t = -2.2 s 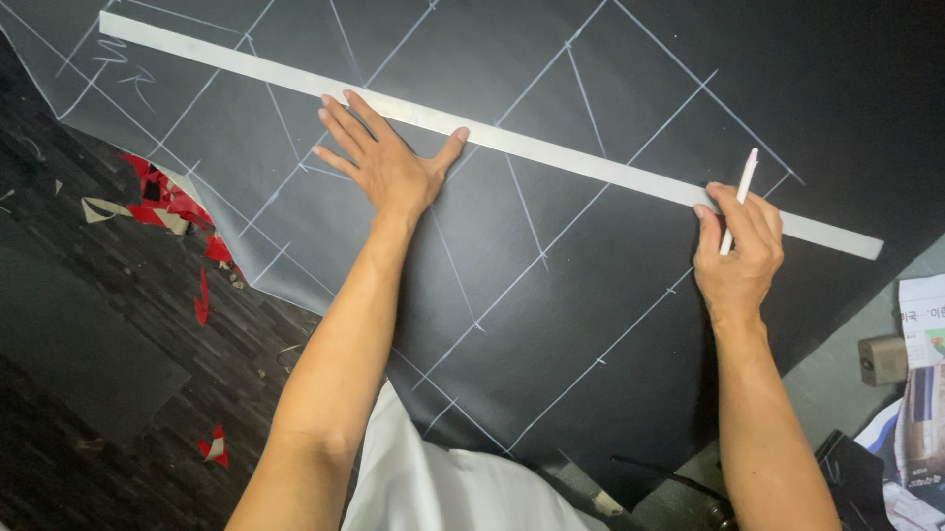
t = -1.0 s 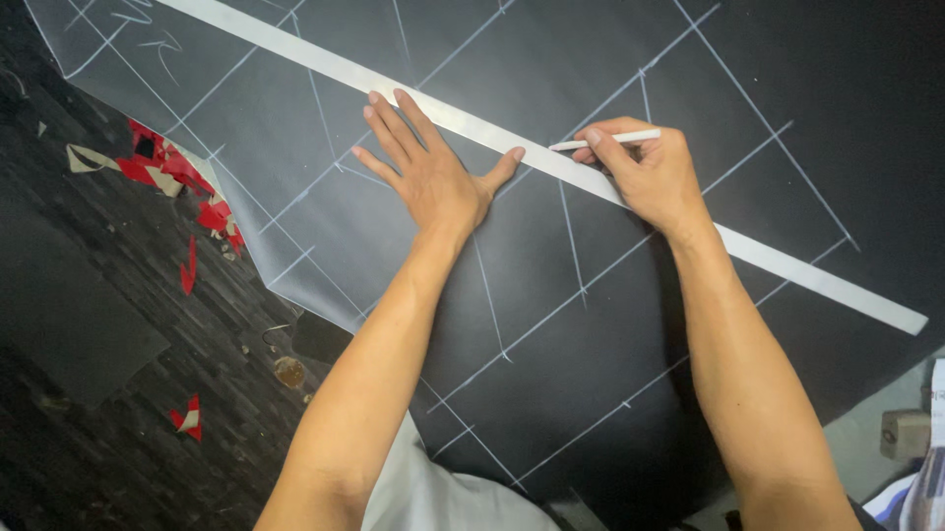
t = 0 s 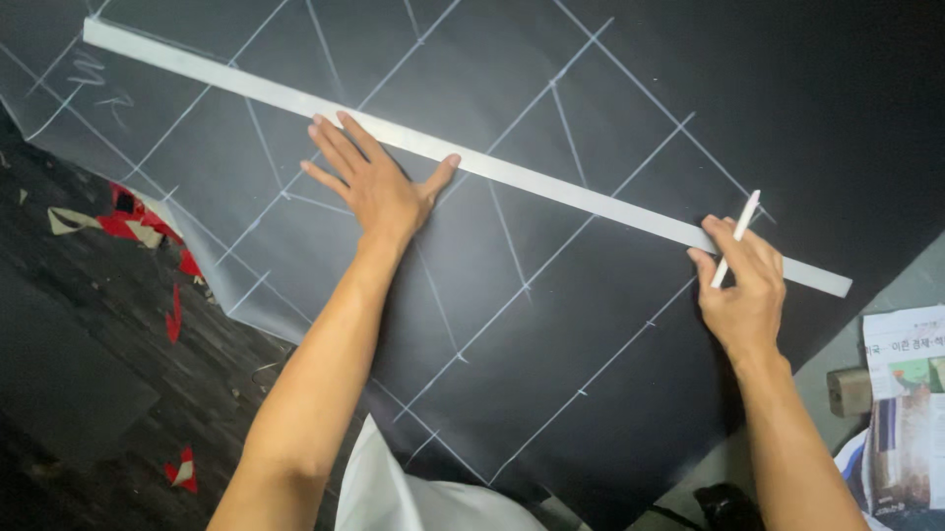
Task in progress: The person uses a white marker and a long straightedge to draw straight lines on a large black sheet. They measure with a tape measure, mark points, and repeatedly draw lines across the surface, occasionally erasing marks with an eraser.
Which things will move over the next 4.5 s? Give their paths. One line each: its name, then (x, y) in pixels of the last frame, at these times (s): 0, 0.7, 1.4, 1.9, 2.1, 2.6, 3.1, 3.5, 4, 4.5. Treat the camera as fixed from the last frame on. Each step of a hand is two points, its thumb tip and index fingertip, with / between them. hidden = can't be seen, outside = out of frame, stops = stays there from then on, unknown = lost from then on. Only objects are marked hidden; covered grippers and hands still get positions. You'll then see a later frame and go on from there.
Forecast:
long metal straightedge: (468, 159) (490, 139) (487, 139) (489, 137) (491, 136) (490, 134) (490, 135) (488, 141) stops
white marker pen: (737, 237) (755, 203) (751, 206) (753, 206) (754, 204) (761, 196) (556, 123) (523, 104) (531, 106) (739, 232)
left hand: (460, 164)/(338, 118) (469, 136)/(347, 102) (468, 136)/(346, 101) (470, 134)/(348, 100) (470, 135)/(349, 101) (471, 133)/(348, 102) (470, 135)/(345, 103) (472, 140)/(346, 106) (476, 142)/(354, 107) (482, 152)/(371, 115)
right hand: (692, 250)/(703, 222) (723, 217)/(724, 199) (717, 217)/(720, 201) (719, 217)/(723, 200) (721, 215)/(726, 198) (735, 202)/(737, 179) (544, 114)/(538, 117) (501, 99)/(501, 108) (513, 106)/(521, 114) (721, 241)/(732, 216)

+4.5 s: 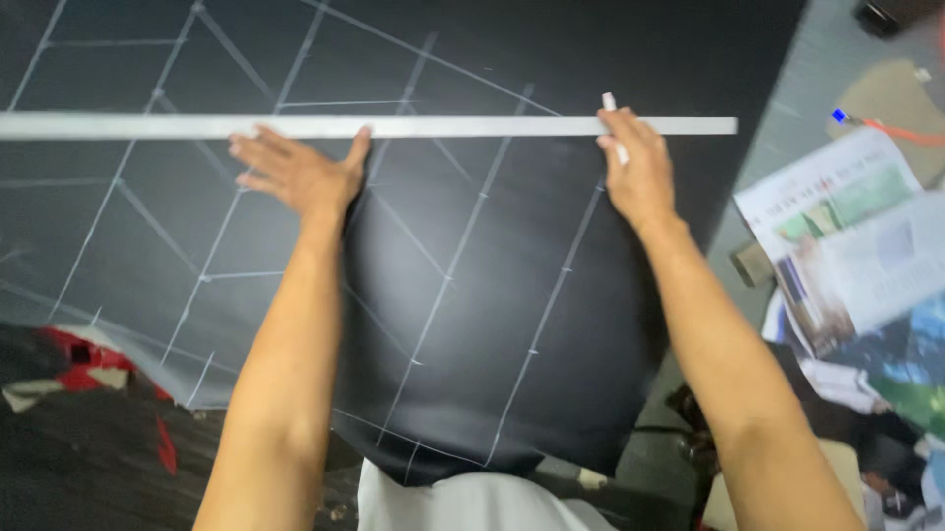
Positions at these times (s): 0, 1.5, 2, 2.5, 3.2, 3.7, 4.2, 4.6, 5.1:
long metal straightedge: (369, 127) (401, 179) (400, 178) (407, 169) stops
white marker pen: (616, 128) (671, 160) (671, 162) (673, 165) (674, 156) stops
left hand: (369, 135)/(252, 134) (364, 185)/(298, 171) (363, 185)/(296, 170) (400, 192)/(387, 164) (407, 200)/(398, 174) stops
right hand: (604, 143)/(604, 116) (654, 172)/(655, 151) (651, 174)/(657, 155) (652, 176)/(656, 159) (651, 171)/(657, 152) stops

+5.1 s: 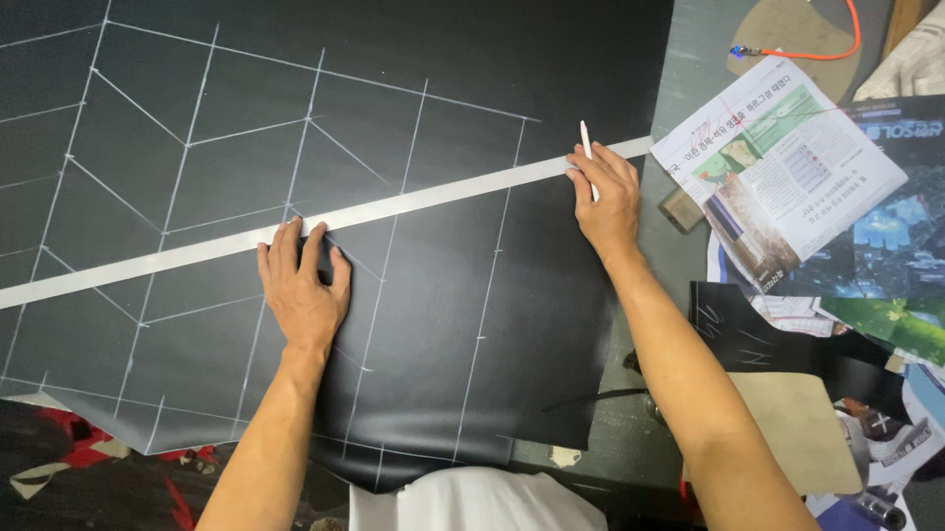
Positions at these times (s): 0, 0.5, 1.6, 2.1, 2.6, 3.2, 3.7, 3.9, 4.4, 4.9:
long metal straightedge: (320, 223) (323, 223) (336, 221) (336, 220) (340, 224) (331, 233) (321, 233) (318, 234) stops
white marker pen: (589, 161) (592, 161) (598, 165) (600, 165) (593, 159) (609, 151) (438, 180) (429, 182) (472, 173) (540, 154)
left hand: (335, 252)/(321, 227) (337, 253)/(322, 228) (341, 253)/(334, 224) (344, 251)/(337, 223) (347, 255)/(341, 227) (402, 255)/(388, 213) (412, 262)/(395, 218) (413, 263)/(396, 218) (409, 269)/(394, 224) (407, 269)/(391, 225)
right hand: (573, 172)/(572, 159) (574, 173)/(574, 159) (578, 178)/(578, 164) (580, 176)/(580, 162) (577, 172)/(576, 157) (595, 151)/(591, 132) (428, 177)/(427, 181) (416, 181)/(417, 185) (453, 177)/(460, 178) (525, 152)/(529, 160)

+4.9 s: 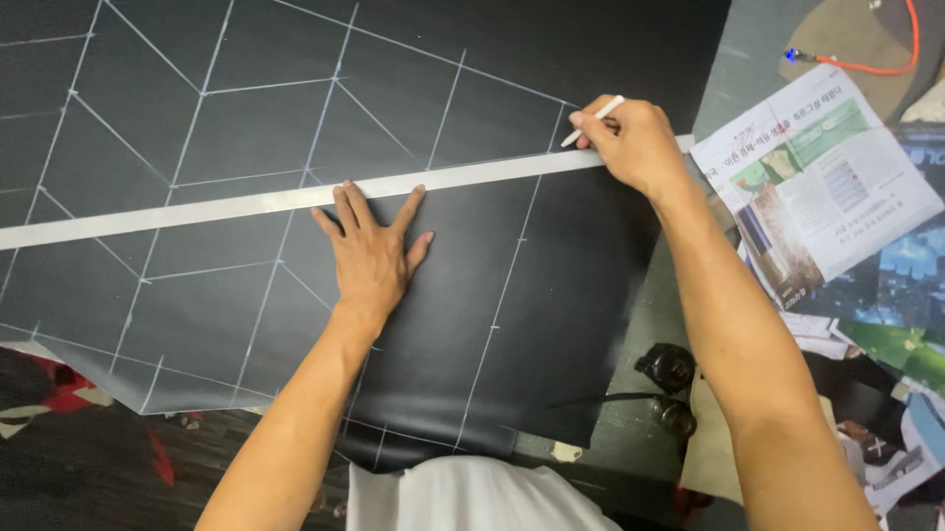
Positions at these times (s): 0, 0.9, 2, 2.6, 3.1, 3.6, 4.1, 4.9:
long metal straightedge: (340, 193) (338, 196) (352, 221) (354, 227) (367, 224) stops
white marker pen: (592, 121) (594, 126) (653, 197) (656, 197) (654, 205) stops
left hand: (431, 233)/(419, 183) (424, 234)/(407, 186) (394, 263)/(378, 221) (397, 265)/(381, 225) stops
right hand: (577, 118)/(578, 127) (577, 152)/(561, 131) (623, 209)/(625, 195) (627, 207)/(627, 195) (628, 212)/(626, 200) stops

